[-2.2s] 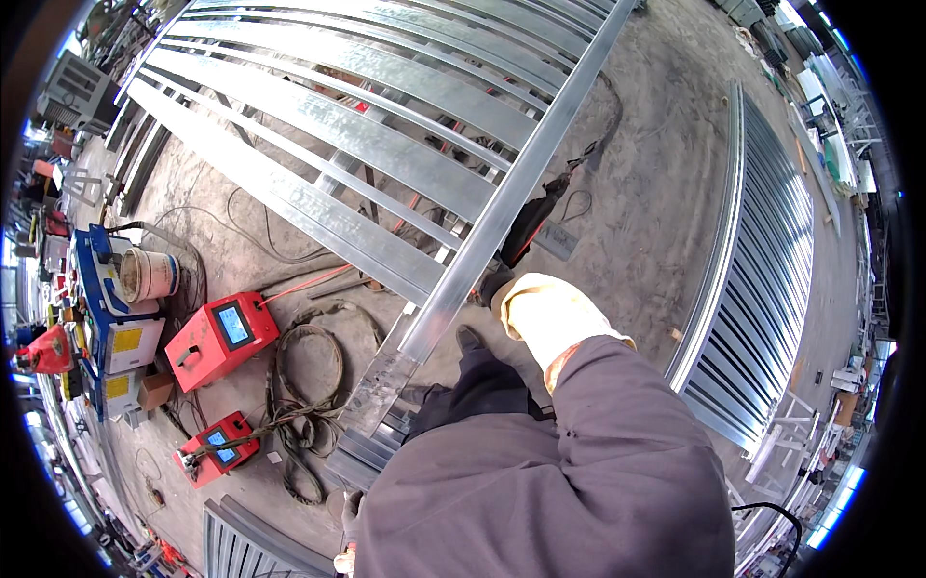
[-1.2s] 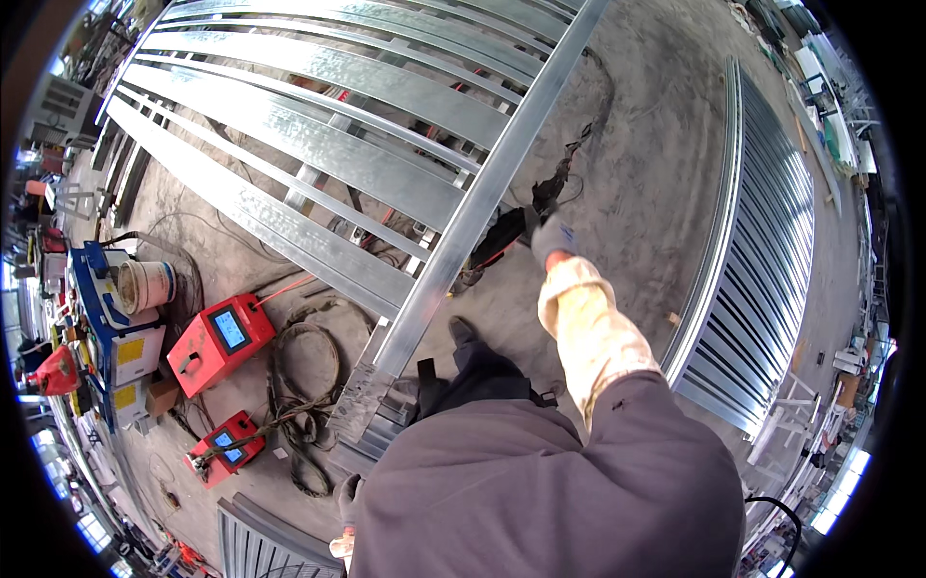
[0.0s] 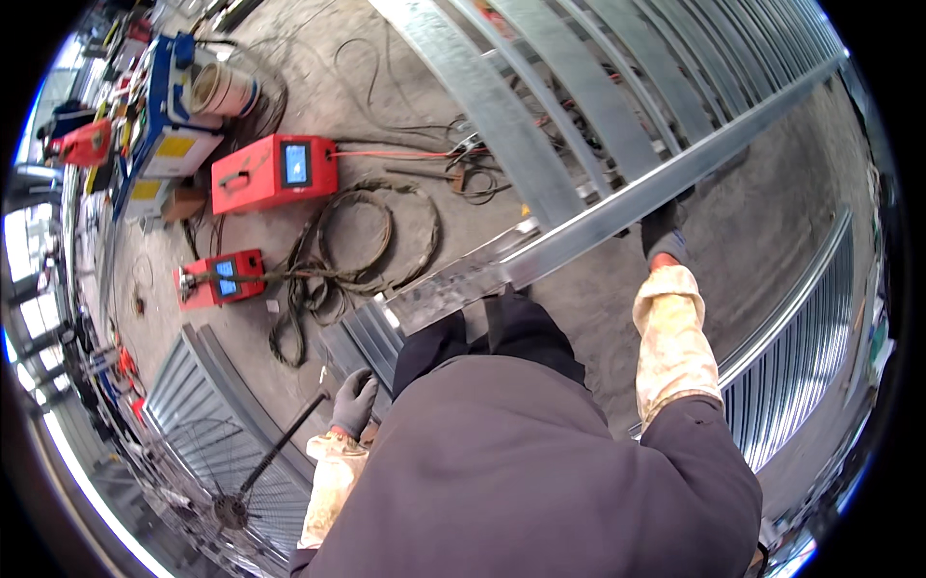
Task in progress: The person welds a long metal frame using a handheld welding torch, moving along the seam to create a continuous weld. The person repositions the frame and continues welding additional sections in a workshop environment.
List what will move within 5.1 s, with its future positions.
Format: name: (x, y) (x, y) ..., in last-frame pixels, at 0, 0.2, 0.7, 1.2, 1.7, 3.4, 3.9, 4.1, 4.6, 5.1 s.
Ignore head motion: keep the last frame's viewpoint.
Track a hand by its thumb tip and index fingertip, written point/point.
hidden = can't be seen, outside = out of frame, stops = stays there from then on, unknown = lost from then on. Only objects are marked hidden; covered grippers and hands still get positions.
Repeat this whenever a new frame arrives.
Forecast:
left hand: (372, 382)/(369, 372) (368, 384)/(367, 377) (302, 335)/(306, 332) (307, 341)/(311, 337) (316, 351)/(318, 346) (275, 211)/(278, 209) (293, 170)/(298, 168) (286, 182)/(290, 181) (279, 193)/(283, 191) (286, 192)/(290, 192)
right hand: (649, 203)/(660, 188) (635, 225)/(654, 205) (551, 279)/(537, 267) (503, 272)/(524, 267) (503, 270)/(530, 269) (491, 288)/(520, 305) (495, 293)/(524, 310) stops

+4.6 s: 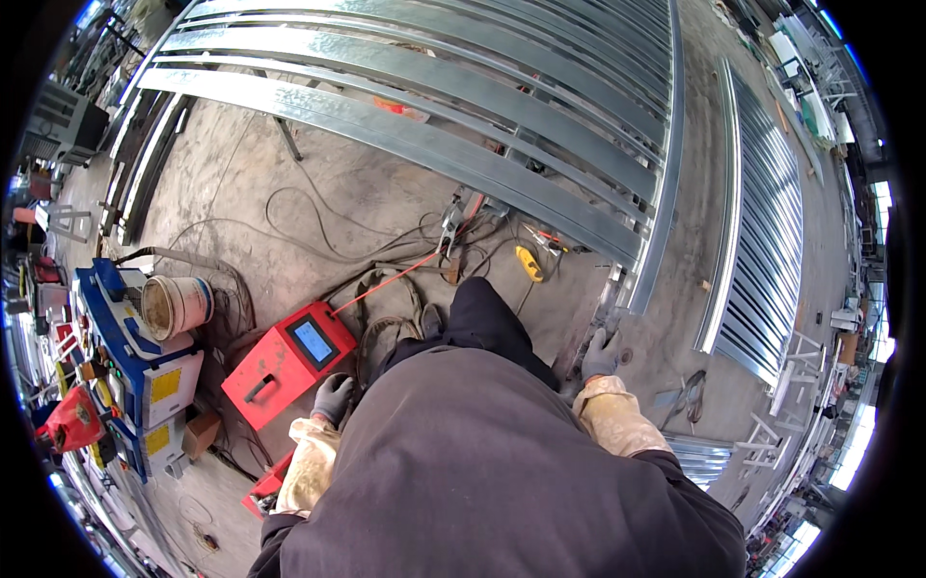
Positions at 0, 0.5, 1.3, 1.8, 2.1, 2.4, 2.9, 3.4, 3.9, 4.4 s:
left hand: (351, 379)/(350, 375) (353, 374)/(353, 371) (351, 348)/(348, 345) (351, 358)/(350, 355) (352, 358)/(349, 354) (352, 366)/(349, 360) (351, 384)/(348, 379) (353, 355)/(348, 353) (365, 303)/(359, 296) (329, 317)/(327, 315)

